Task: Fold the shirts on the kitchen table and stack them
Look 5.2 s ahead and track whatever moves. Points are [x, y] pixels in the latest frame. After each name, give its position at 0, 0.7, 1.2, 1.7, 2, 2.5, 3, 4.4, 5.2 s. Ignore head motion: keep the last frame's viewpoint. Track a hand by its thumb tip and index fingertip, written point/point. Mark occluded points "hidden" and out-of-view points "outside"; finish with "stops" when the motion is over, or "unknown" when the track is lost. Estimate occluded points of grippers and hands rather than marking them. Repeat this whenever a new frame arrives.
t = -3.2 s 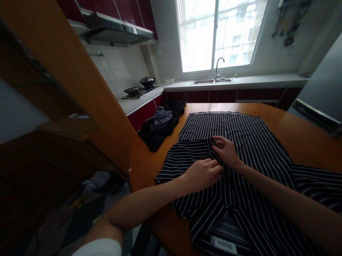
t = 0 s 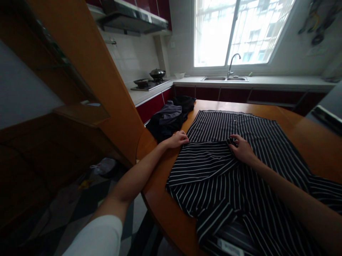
black shirt with white stripes: [240, 166] [240, 167] [240, 168] [239, 167] [240, 167] [241, 167] [242, 166] [232, 168] [232, 168]
left hand: [189, 141]/[188, 143] [185, 138]/[187, 138] [199, 157]/[197, 144] [198, 177]/[202, 158] [195, 182]/[201, 158] [181, 181]/[191, 167] [184, 214]/[196, 190] [219, 163]/[219, 149] [223, 181]/[233, 165]
right hand: [230, 144]/[230, 137] [228, 142]/[229, 133] [231, 144]/[229, 136] [214, 154]/[211, 144] [207, 167]/[202, 150] [211, 157]/[209, 147] [210, 160]/[209, 147] [221, 149]/[221, 141] [229, 142]/[223, 134]

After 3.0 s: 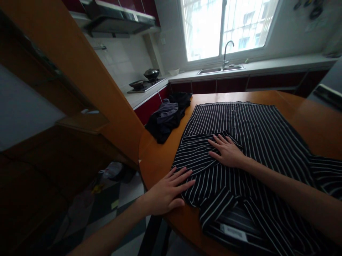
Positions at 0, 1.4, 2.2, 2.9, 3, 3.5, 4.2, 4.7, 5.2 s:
black shirt with white stripes: [240, 155] [232, 158] [232, 157] [233, 158] [233, 159] [233, 158] [230, 154] [229, 154] [232, 155]
left hand: [188, 205]/[197, 182] [219, 154]/[218, 141] [223, 171]/[232, 155] [206, 143]/[207, 134] [205, 143]/[207, 135] [215, 155]/[216, 141] [211, 151]/[215, 140] stops
right hand: [209, 153]/[208, 140] [219, 140]/[219, 133] [227, 133]/[220, 125] [219, 139]/[216, 133] [219, 140]/[216, 133] [221, 141]/[218, 132] [261, 131]/[255, 122] outside outside

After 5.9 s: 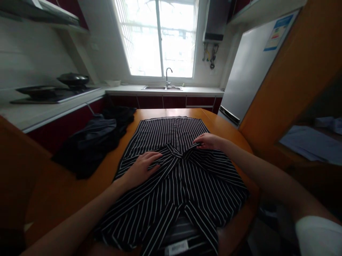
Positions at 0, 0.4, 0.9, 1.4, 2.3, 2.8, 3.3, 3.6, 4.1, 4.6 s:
left hand: [161, 165]/[164, 155] [192, 153]/[190, 141] [182, 145]/[183, 136] [183, 146]/[184, 142] [179, 152]/[183, 151] [179, 150]/[181, 146] [191, 155]/[195, 149] [195, 166]/[198, 156] [196, 166]/[198, 156] [186, 155]/[186, 148]
right hand: [193, 142]/[195, 141] [194, 136]/[193, 137] [211, 138]/[208, 139] [211, 146]/[210, 146] [214, 145]/[213, 146] [223, 175]/[216, 161] [215, 163]/[211, 151] [216, 160]/[214, 150] [217, 149]/[215, 145] [212, 147]/[217, 151]

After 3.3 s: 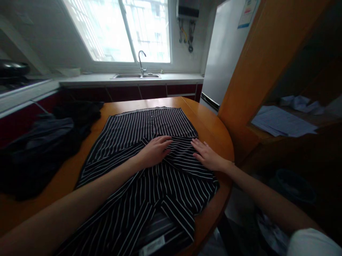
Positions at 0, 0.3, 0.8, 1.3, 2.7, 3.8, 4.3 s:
left hand: [169, 149]/[173, 142] [174, 159]/[177, 148] [174, 159]/[177, 149] [164, 149]/[164, 142] [186, 153]/[186, 142] [160, 148]/[162, 139] [153, 157]/[159, 145]
right hand: [193, 153]/[190, 142] [194, 150]/[193, 139] [196, 139]/[195, 134] [191, 137]/[196, 140] [197, 144]/[200, 135] [184, 143]/[184, 137] [186, 141]/[186, 135]

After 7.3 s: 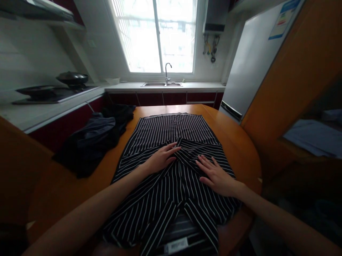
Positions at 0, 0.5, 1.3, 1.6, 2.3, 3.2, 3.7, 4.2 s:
right hand: [199, 178]/[194, 161] [205, 158]/[204, 149] [196, 184]/[192, 168] [193, 191]/[187, 173] [195, 188]/[187, 167] [207, 151]/[210, 143] [210, 156]/[208, 145] [213, 175]/[207, 163]

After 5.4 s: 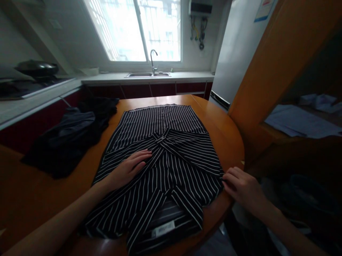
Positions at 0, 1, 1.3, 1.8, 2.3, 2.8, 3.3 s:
left hand: [145, 163]/[152, 156] [145, 163]/[152, 153] [161, 147]/[169, 140] [159, 145]/[163, 147] [174, 139]/[178, 134] [180, 146]/[179, 136] [169, 137]/[172, 133]
right hand: [227, 181]/[224, 183] [207, 179]/[203, 158] [208, 131]/[206, 121] [193, 141]/[194, 134] [194, 139]/[195, 131] [201, 137]/[205, 131] [174, 141]/[173, 133]

